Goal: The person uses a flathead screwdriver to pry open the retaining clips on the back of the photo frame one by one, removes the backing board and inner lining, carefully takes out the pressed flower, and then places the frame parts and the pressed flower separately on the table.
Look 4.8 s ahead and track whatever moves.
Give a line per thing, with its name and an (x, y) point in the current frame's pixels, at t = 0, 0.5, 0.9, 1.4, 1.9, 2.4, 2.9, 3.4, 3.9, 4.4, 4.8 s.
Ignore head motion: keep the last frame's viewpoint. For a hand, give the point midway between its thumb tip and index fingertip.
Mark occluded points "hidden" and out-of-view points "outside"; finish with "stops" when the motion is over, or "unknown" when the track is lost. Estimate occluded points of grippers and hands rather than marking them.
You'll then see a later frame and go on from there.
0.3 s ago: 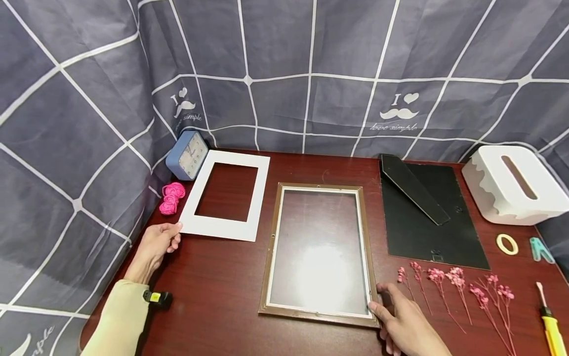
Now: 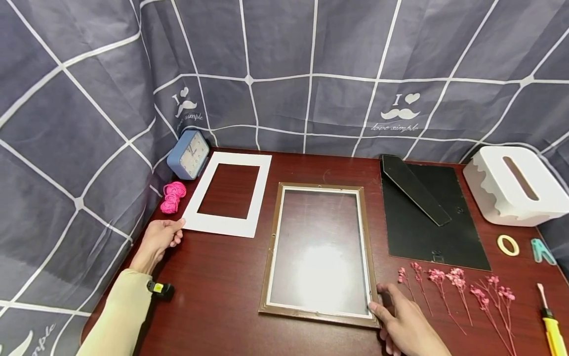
left hand: (188, 225) (188, 225) (187, 226) (186, 228) (184, 229) (194, 228) (258, 263) (270, 263) (275, 264) stops
right hand: (373, 298) (373, 300) (373, 299) (373, 298) (374, 299) (373, 292) (371, 288) (372, 292) (375, 293) (383, 310) (380, 305)

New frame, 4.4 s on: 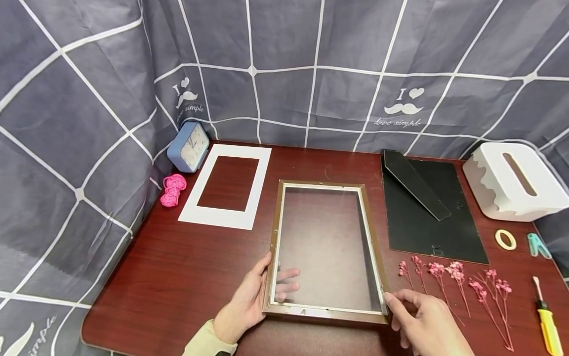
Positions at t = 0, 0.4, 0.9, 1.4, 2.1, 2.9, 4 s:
brown wooden photo frame: (325, 250) (326, 249) (323, 251) (318, 251) (311, 271) (313, 287) (314, 284)
clear plastic sheet: (325, 248) (326, 247) (325, 247) (340, 253) (387, 173) (347, 168) hidden
left hand: (278, 258) (280, 260) (284, 262) (274, 261) (267, 291) (256, 313) unknown
right hand: (386, 303) (383, 299) (375, 291) (403, 300) (453, 202) (400, 146) unknown

